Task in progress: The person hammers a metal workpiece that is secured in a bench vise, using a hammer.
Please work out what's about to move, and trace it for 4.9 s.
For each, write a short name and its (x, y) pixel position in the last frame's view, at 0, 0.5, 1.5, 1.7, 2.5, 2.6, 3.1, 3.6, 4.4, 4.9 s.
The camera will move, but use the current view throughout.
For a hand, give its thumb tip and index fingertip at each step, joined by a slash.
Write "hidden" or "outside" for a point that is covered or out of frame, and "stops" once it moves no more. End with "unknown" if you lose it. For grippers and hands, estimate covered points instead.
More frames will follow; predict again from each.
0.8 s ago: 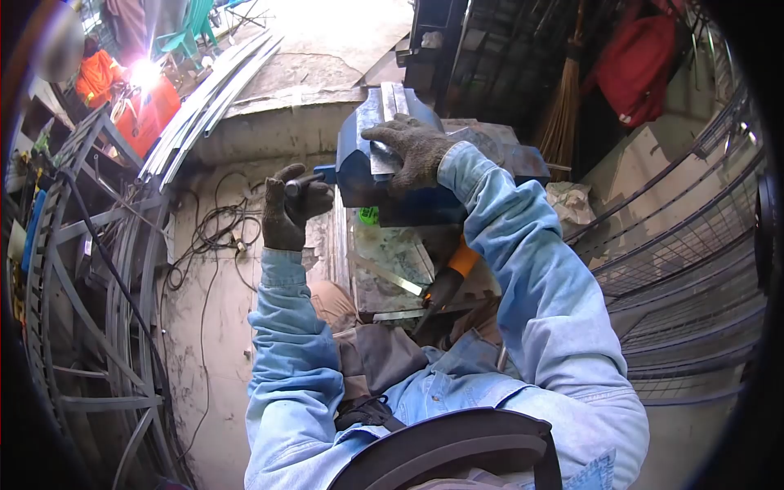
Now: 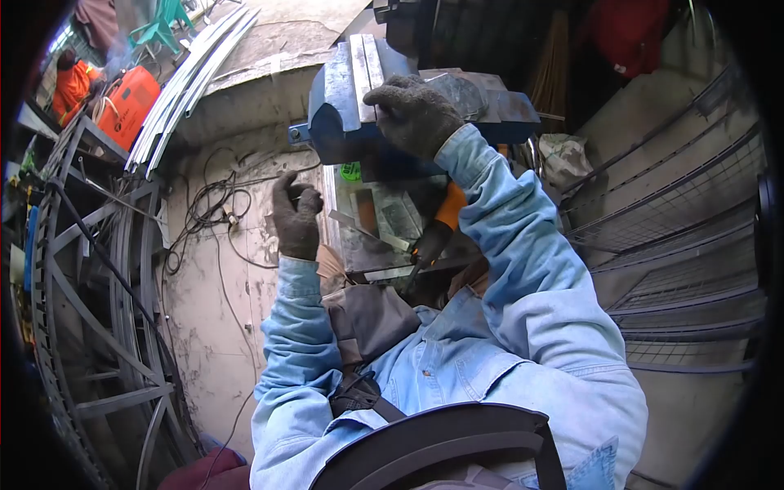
bent sheet metal piece: hidden hidden (499, 252) (536, 248) (575, 264) (570, 267) (571, 252) (551, 229) (531, 235) (525, 234)
steel try square: hidden (522, 179) (522, 179) (522, 179) (537, 186) (537, 185) (565, 157) (546, 156) (537, 160) (531, 153)
left hand: (312, 192)/(299, 174) (376, 212)/(365, 205) (488, 246)/(488, 242) (405, 212)/(407, 208) (526, 194)/(526, 165) (525, 191)/(526, 161) (564, 200)/(564, 190) (553, 212)/(556, 202) (536, 217)/(538, 204) (521, 214)/(523, 198)
right hand: (388, 114)/(372, 97) (423, 245)/(422, 217) (520, 238)/(496, 228) (562, 241)/(537, 226) (593, 266)/(581, 246) (589, 269)/(578, 249) (589, 245)/(581, 233) (550, 214)/(554, 193) (528, 217)/(536, 198) (535, 214)/(533, 195)

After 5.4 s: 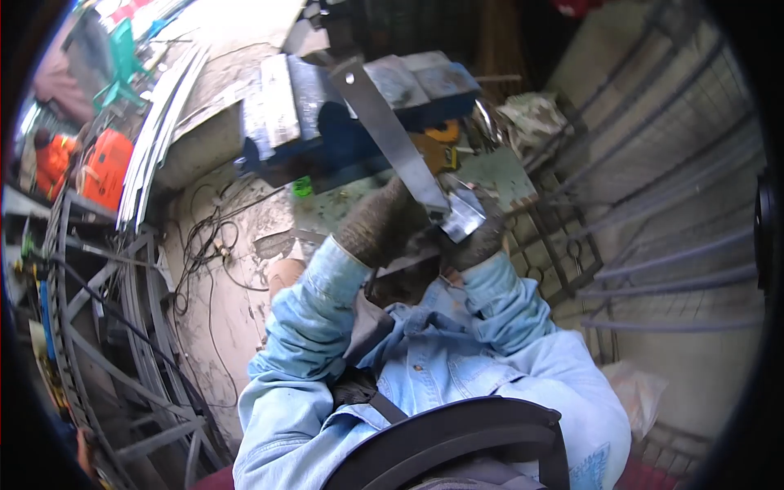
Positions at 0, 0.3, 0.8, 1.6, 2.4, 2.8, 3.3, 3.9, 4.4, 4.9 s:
bent sheet metal piece: (462, 214) (388, 123) (299, 103) (283, 102) (280, 106) (278, 102) (276, 87) (289, 103) (450, 115) (482, 214)
steel try square: (394, 145) (301, 218) (321, 214) (289, 264) (289, 264) (289, 264) (289, 264) (289, 264) (315, 221) (326, 229)
left hand: (427, 238)/(440, 194) (338, 248)/(331, 232) (352, 241)/(344, 227) (274, 193)/(263, 183) (283, 123)/(274, 114) (276, 116)/(244, 106) (281, 115)/(266, 92) (253, 162)/(233, 146) (357, 261)/(345, 242) (350, 264)/(337, 253)
right hand: (473, 184)/(450, 176) (383, 100)/(390, 58) (273, 92)/(283, 80) (265, 105)/(285, 85) (265, 98)/(296, 72) (269, 101)/(304, 83) (276, 97)/(306, 75) (265, 109)/(303, 88) (465, 94)/(413, 87) (491, 194)/(470, 189)

